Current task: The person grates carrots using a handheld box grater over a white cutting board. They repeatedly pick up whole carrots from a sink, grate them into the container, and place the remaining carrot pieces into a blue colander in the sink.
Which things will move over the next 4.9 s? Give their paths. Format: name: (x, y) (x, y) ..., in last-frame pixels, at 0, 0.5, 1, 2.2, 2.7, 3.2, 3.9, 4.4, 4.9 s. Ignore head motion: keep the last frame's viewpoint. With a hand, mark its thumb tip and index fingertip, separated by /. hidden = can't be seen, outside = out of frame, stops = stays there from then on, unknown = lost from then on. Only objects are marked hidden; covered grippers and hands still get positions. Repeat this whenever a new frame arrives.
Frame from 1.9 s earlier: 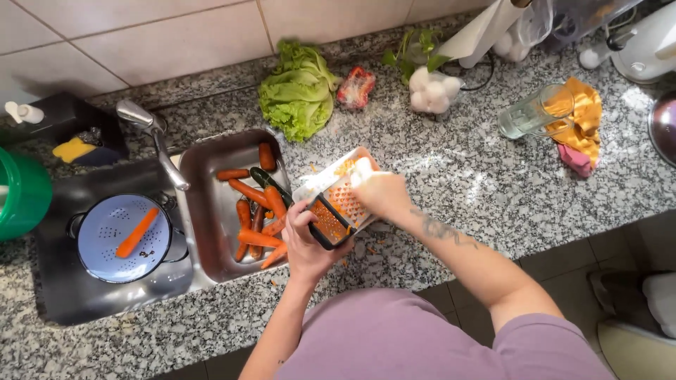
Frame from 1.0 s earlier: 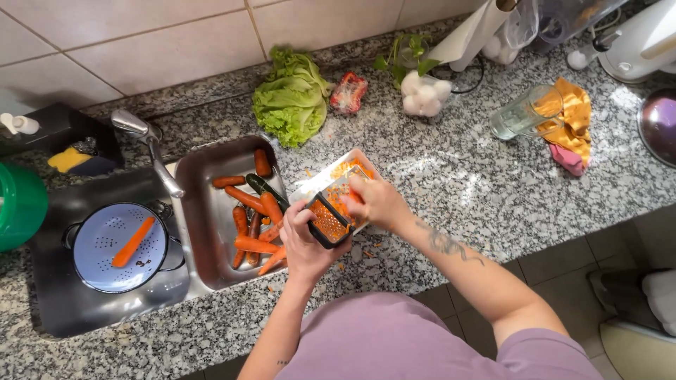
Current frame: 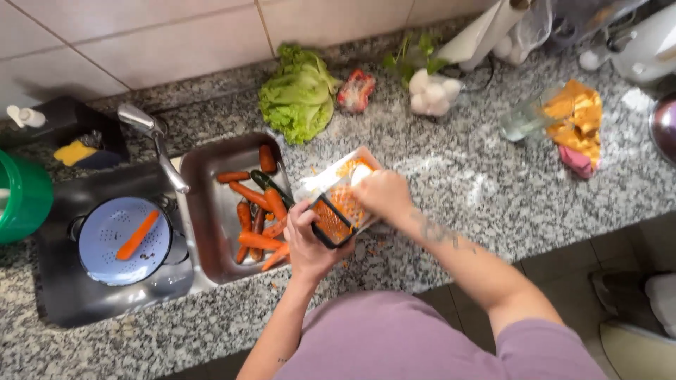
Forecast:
right hand: (351, 191)/(362, 192) (335, 189)/(351, 192) (345, 174)/(353, 181) (344, 179)/(356, 184) (344, 186)/(354, 191) (355, 183)/(362, 187) (356, 201)/(362, 190) (370, 192)/(368, 179) (369, 195)/(371, 189)

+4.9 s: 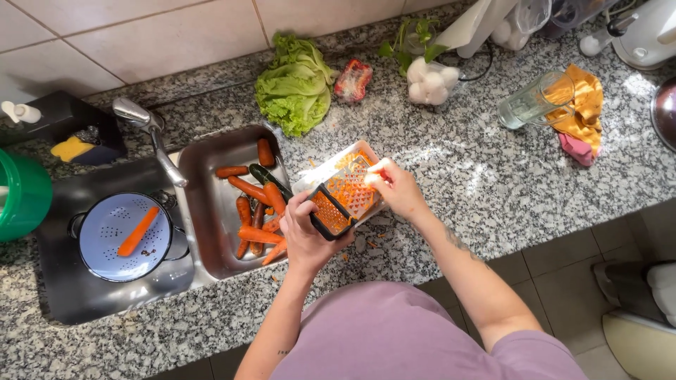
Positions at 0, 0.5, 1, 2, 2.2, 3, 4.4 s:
short carrot stub: (377, 176) (359, 181) (362, 184) (370, 178) (351, 194) (369, 172) (369, 171)
right hand: (367, 185)/(368, 179) (352, 182)/(356, 180) (358, 191)/(359, 187) (363, 188)/(359, 184) (347, 188)/(347, 189) (355, 183)/(362, 185) (340, 191)/(344, 189)

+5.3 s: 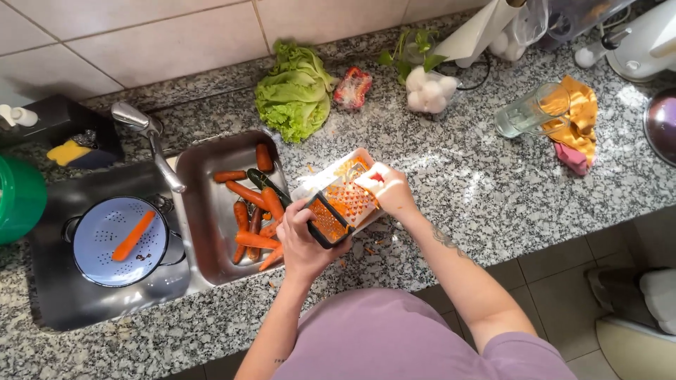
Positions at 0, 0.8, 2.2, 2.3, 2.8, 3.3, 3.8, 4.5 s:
right hand: (356, 190)/(363, 188) (371, 180)/(377, 180) (369, 193)/(377, 197) (369, 191)/(380, 200) (351, 197)/(369, 203) (356, 191)/(372, 200) (351, 190)/(363, 195) (346, 185)/(359, 188)

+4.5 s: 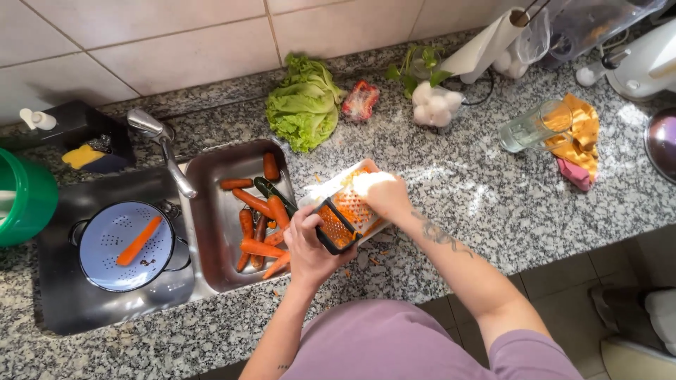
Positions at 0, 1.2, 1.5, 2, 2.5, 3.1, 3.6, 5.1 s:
metal box grater with black handle: (343, 215) (343, 215) (345, 217) (344, 216) (344, 220) (331, 235) hidden (342, 228)
long peeled carrot: (139, 241) (139, 241) (139, 241) (139, 241) (139, 241) (139, 241) (139, 241) (390, 186)
left hand: (355, 243)/(319, 225) (356, 245)/(317, 226) (356, 245)/(318, 226) (357, 245)/(318, 227) (355, 248)/(319, 232) (348, 260)/(311, 234) (305, 269)/(292, 229) (347, 265)/(315, 242)
right hand: (350, 192)/(363, 194) (364, 199)/(374, 204) (364, 197)/(373, 203) (349, 193)/(357, 206) (350, 201)/(360, 198) (297, 199)/(279, 183) (147, 256)/(139, 255) (372, 186)/(398, 155)

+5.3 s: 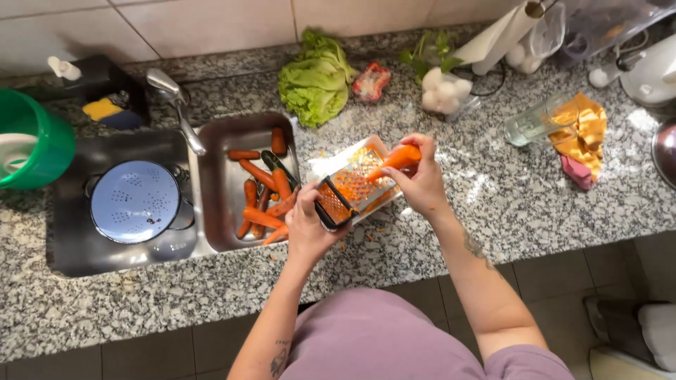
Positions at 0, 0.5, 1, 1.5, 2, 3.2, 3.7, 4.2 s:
long peeled carrot: (395, 161) (406, 180) (396, 187) (375, 170) (380, 157) (381, 163) (376, 173) (392, 152)
right hand: (384, 170)/(408, 142) (408, 192)/(416, 172) (405, 201)/(391, 180) (363, 173)/(367, 146) (364, 165)/(372, 150) (364, 172)/(379, 160) (368, 169)/(380, 157) (371, 163)/(386, 150)

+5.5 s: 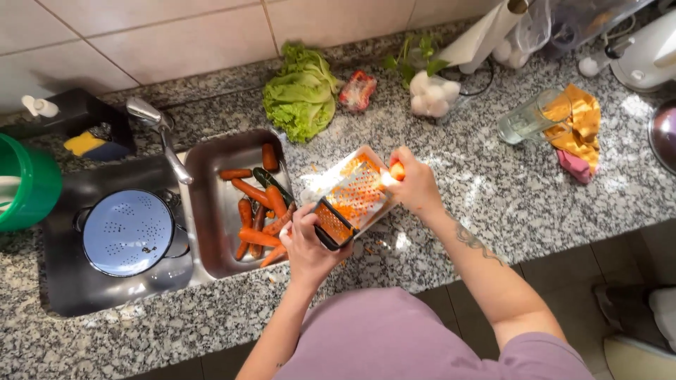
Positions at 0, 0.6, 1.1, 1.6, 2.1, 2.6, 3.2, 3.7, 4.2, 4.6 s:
long peeled carrot: (394, 172) (390, 174) (375, 198) (395, 167) (375, 176) (375, 164) (380, 159) (365, 178) (377, 160) (365, 176)
right hand: (372, 185)/(386, 171) (369, 189)/(384, 176) (364, 194)/(375, 184) (372, 176)/(386, 167) (355, 187)/(370, 174) (359, 178)/(369, 165) (360, 173)/(369, 157) (346, 185)/(359, 175) (358, 171)/(369, 158) (348, 182)/(358, 172)

